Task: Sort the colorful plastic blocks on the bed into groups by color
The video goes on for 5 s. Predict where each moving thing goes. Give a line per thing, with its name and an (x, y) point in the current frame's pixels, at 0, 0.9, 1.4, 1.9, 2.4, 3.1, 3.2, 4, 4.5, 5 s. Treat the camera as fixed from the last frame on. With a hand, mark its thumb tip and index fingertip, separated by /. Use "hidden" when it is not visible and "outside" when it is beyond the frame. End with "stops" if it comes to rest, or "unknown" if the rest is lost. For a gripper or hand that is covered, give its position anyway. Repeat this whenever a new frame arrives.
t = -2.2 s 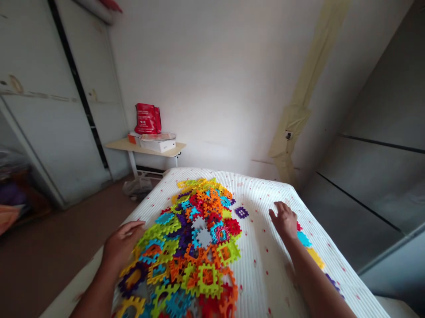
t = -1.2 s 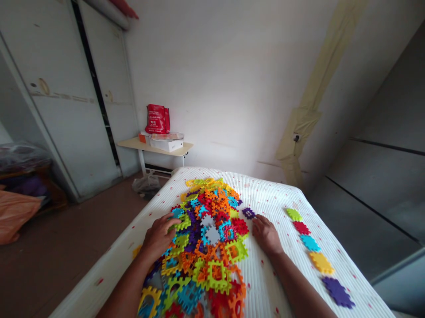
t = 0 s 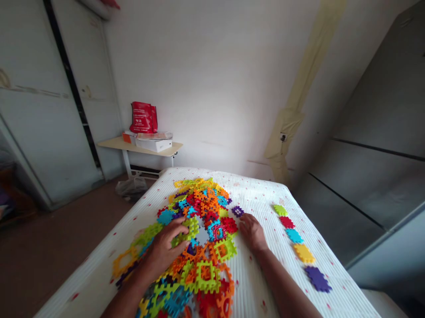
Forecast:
lime green window block: (191, 228) (257, 222) (258, 221) (268, 206) stops
lime green window block: hidden hidden hidden hidden hidden hidden (157, 231) (155, 233) (167, 231) (186, 233)
lime green square frame block: hidden hidden (176, 226) (174, 226) (172, 226) (186, 244) stops
right hand: (240, 223)/(238, 223) (264, 219)/(265, 213) (255, 226)/(261, 223) (268, 211)/(269, 209) (269, 212)/(269, 212) (253, 214)/(250, 217) (253, 214)/(250, 217) (252, 216)/(250, 220) (253, 217)/(250, 220) (198, 243)/(204, 224)

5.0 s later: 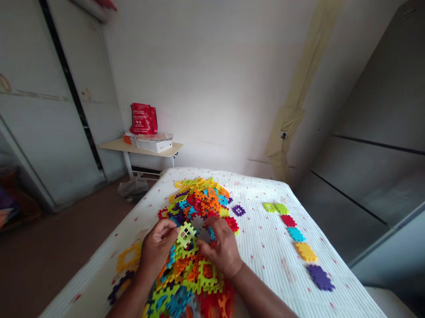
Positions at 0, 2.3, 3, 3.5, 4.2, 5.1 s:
lime green window block: (187, 233) (270, 206) (270, 207) (270, 207) (270, 207) hidden
lime green window block: hidden hidden hidden (184, 198) (210, 218) (272, 202)
solid gray block: (197, 223) (197, 223) (197, 223) (197, 223) (237, 219) (196, 222)
right hand: (199, 242)/(205, 223) (270, 210)/(273, 211) (252, 213)/(250, 217) (253, 214)/(251, 217) (237, 220)/(237, 213) (267, 206)/(270, 204)

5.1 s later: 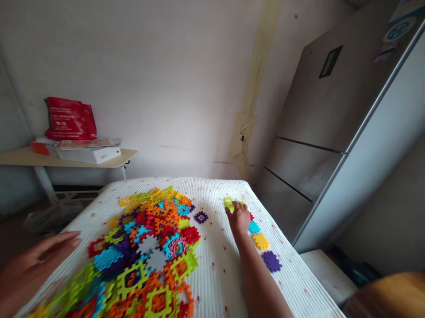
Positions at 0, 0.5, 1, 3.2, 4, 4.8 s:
lime green frame block: hidden hidden hidden (101, 244) (163, 247) (168, 244)
right hand: (227, 208)/(230, 205) (231, 208)/(236, 208) (231, 209)/(236, 208) (209, 221)/(206, 222) (168, 261)/(168, 245) (167, 260)/(169, 242)

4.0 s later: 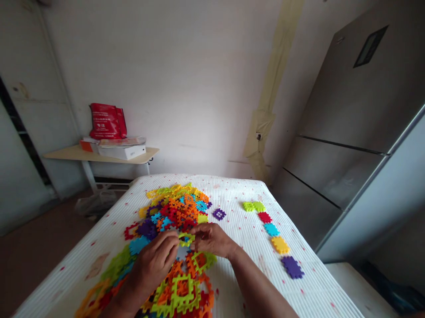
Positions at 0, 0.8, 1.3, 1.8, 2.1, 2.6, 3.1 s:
lime green frame block: (187, 238) (190, 236) (236, 206) stops
right hand: (191, 252)/(189, 237) (190, 251)/(191, 234) (235, 211)/(237, 208) (235, 210)/(236, 210) (225, 204)/(225, 202) (189, 190)/(184, 188) (181, 197)/(182, 190)

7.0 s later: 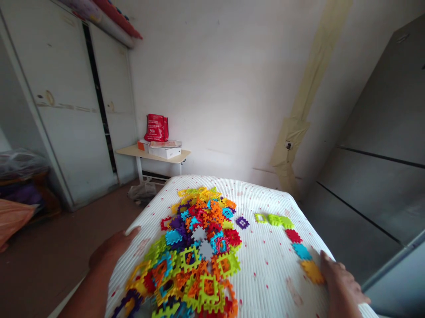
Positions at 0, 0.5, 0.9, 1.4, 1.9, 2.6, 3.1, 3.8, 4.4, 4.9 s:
lime green frame block: hidden hidden hidden hidden hidden (162, 240) (158, 235) (205, 235) (212, 255) (262, 219)
right hand: (323, 251)/(332, 263) (304, 235)/(309, 234) (246, 233)/(243, 231) (237, 238)/(235, 242) (237, 238)/(235, 240) (239, 236)/(237, 240) (240, 235)/(237, 238) (218, 235)/(215, 238) (213, 275)/(213, 254) (259, 222)/(263, 219)

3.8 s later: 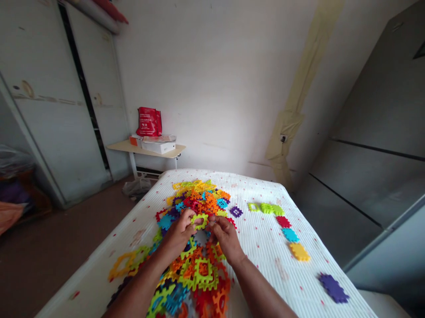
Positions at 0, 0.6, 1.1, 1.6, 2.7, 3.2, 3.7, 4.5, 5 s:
lime green frame block: (200, 222) (207, 239) (255, 207) stops
lime green square frame block: (188, 247) (188, 247) (188, 247) (188, 247) (188, 247) (188, 247) (184, 250) (250, 219) (255, 210)
left hand: (196, 224)/(196, 218) (198, 241)/(201, 240) (167, 217)/(167, 212) (163, 219)/(163, 219) (153, 223)/(154, 224) stops
right hand: (212, 222)/(209, 225) (207, 257)/(208, 240) (252, 210)/(256, 207) (252, 208)/(256, 207) (226, 215)/(226, 212) (225, 216)/(225, 210) (183, 265)/(175, 245) (250, 224)/(253, 215) (254, 215)/(257, 212)

